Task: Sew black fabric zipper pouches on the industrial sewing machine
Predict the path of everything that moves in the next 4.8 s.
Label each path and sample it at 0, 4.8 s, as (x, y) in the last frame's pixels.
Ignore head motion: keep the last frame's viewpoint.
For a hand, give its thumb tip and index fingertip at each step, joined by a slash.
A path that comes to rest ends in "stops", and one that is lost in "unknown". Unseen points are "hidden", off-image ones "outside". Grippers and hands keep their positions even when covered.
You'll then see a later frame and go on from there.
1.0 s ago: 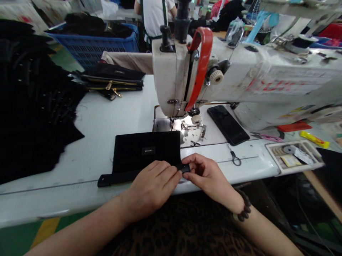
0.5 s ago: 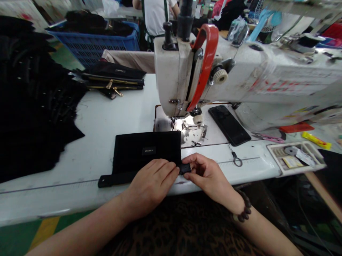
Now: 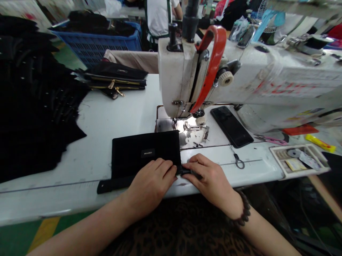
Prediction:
left hand: (175, 175)/(175, 168) outside

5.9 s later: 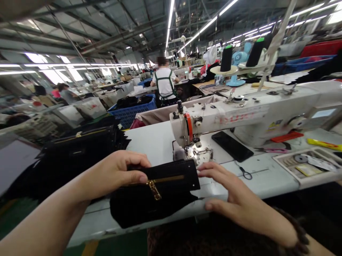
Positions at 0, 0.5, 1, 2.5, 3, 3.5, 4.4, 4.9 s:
black fabric zipper pouch: (153, 193) (179, 194) (168, 202) (176, 200) (176, 199) (175, 198) (175, 198) (167, 193)
left hand: (150, 178)/(149, 181) (176, 192)/(177, 162) (173, 176)/(177, 165) (178, 175)/(177, 174) (176, 171)/(178, 173) (175, 171)/(175, 174) (177, 171)/(176, 176) (171, 166)/(169, 173)
right hand: (208, 208)/(200, 186) (183, 178)/(181, 183) (182, 189)/(183, 189) (180, 178)/(187, 183) (179, 174)/(179, 173) (179, 174)/(179, 175) (180, 171)/(181, 175) (183, 176)/(184, 178)

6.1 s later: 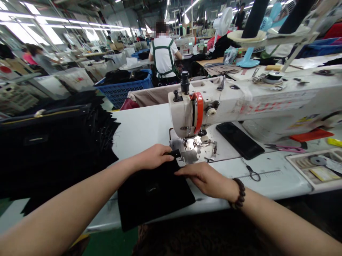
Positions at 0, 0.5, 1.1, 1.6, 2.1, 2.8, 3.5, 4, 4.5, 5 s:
black fabric zipper pouch: (154, 190) (159, 181) (161, 180) (162, 181) (161, 178) (169, 162) stops
left hand: (173, 158)/(171, 161) (178, 154)/(177, 157) (179, 154)/(174, 155) (178, 151)/(175, 154) (175, 148)/(173, 151) (182, 138)/(184, 137) stops
right hand: (189, 176)/(175, 177) (186, 174)/(186, 175) (185, 173)/(188, 177) (186, 171)/(189, 176) (184, 164)/(184, 168) (192, 155)/(191, 159) (191, 158)/(190, 161) (190, 158)/(190, 162) stops

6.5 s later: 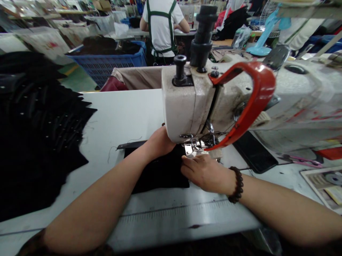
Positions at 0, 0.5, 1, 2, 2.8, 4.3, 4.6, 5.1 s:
black fabric zipper pouch: (158, 169) (157, 166) (152, 160) (152, 162) (153, 162) (150, 158) (150, 156) (151, 150)
right hand: (186, 170)/(187, 173) (187, 167)/(186, 170) (194, 176)/(191, 173) (191, 196)/(189, 184) (193, 199)/(192, 190) (199, 195)/(185, 182) (200, 193)/(185, 180) (196, 180)/(186, 171)

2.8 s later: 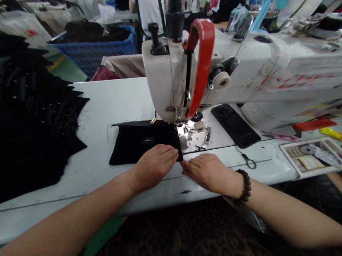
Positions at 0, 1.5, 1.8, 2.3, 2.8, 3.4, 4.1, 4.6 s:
black fabric zipper pouch: (146, 142) (144, 139) (144, 138) (144, 133) (145, 130) stops
left hand: (175, 161)/(178, 156) (167, 159)/(174, 152) (167, 157)/(174, 150) (170, 149)/(175, 143) (170, 147)/(174, 146) stops
right hand: (183, 171)/(183, 166) (189, 169)/(177, 159) (190, 167)/(177, 158) (187, 157)/(178, 150) (185, 154)/(178, 148) (200, 150)/(193, 139) (183, 145)/(185, 143) (183, 154)/(178, 147)

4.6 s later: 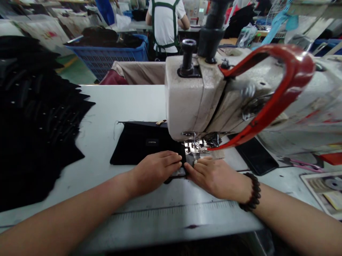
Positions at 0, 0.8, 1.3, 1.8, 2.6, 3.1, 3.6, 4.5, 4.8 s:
black fabric zipper pouch: (151, 143) (150, 132) (150, 130) (151, 130) (156, 193) (163, 199) (164, 186) (167, 195) (168, 197)
left hand: (177, 168)/(181, 166) (174, 149)/(180, 150) (176, 147)/(180, 146) (174, 146)/(180, 146) (159, 176)/(168, 160) (176, 193)/(184, 175) (177, 216)/(185, 201) (176, 249)/(183, 235) outside/(193, 248)
right hand: (191, 176)/(185, 166) (187, 163)/(184, 151) stops

